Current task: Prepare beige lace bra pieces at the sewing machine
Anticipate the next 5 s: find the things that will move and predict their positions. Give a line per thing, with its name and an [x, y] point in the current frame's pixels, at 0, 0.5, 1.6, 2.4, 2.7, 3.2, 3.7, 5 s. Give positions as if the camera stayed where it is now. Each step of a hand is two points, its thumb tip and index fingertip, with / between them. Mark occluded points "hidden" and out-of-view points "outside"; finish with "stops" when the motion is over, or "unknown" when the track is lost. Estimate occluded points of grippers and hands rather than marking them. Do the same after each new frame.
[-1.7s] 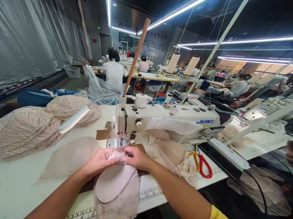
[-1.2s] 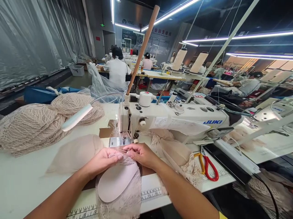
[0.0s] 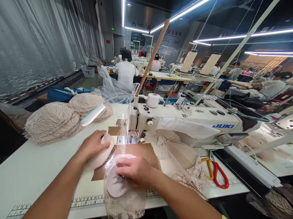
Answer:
beige lace bra cup: [123, 181] [135, 186] [139, 183] [144, 185] [145, 188] [145, 188] [145, 188] hidden
beige lace bra cup: [101, 152] [108, 169] [111, 176] [116, 172] [117, 169] [117, 172] [116, 175] hidden
dark metal thread snips: [120, 177] [135, 150] [132, 150] [134, 148] [133, 148] [132, 148] [126, 150] hidden
left hand: [110, 142]/[108, 136] [121, 147]/[118, 151] [125, 153]/[125, 157] [118, 163]/[119, 162] [118, 152]/[113, 155] [124, 151]/[122, 155] [124, 153]/[123, 160] unknown
right hand: [127, 175]/[120, 174] [128, 156]/[127, 152] [129, 153]/[125, 149] [128, 151]/[130, 153] [128, 148]/[128, 154] [126, 151]/[126, 152] [127, 154]/[125, 152] unknown

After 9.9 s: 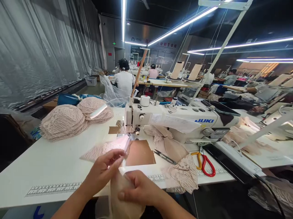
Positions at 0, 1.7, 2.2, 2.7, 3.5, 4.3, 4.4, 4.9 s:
beige lace bra cup: [126, 198] hidden [110, 216] outside outside [117, 207] [121, 202] [121, 193]
beige lace bra cup: [105, 150] [59, 155] stops
left hand: [121, 159]/[124, 153] [142, 207]/[150, 189] unknown

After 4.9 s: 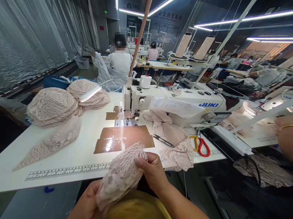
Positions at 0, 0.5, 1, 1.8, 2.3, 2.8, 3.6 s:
beige lace bra cup: [121, 175] [115, 184] [120, 178] [127, 164] [126, 161] [95, 124] [117, 134]
left hand: [112, 186]/[112, 193] [116, 186]/[122, 168] [118, 172]/[120, 173] [125, 155]/[123, 162] [129, 150]/[126, 155] [106, 125]/[101, 130] [126, 133]/[129, 136]
right hand: [135, 162]/[134, 167] [118, 182]/[122, 185] [123, 170]/[128, 173] [128, 150]/[128, 156] [128, 145]/[130, 150] [141, 133]/[140, 135] [134, 136]/[131, 137]

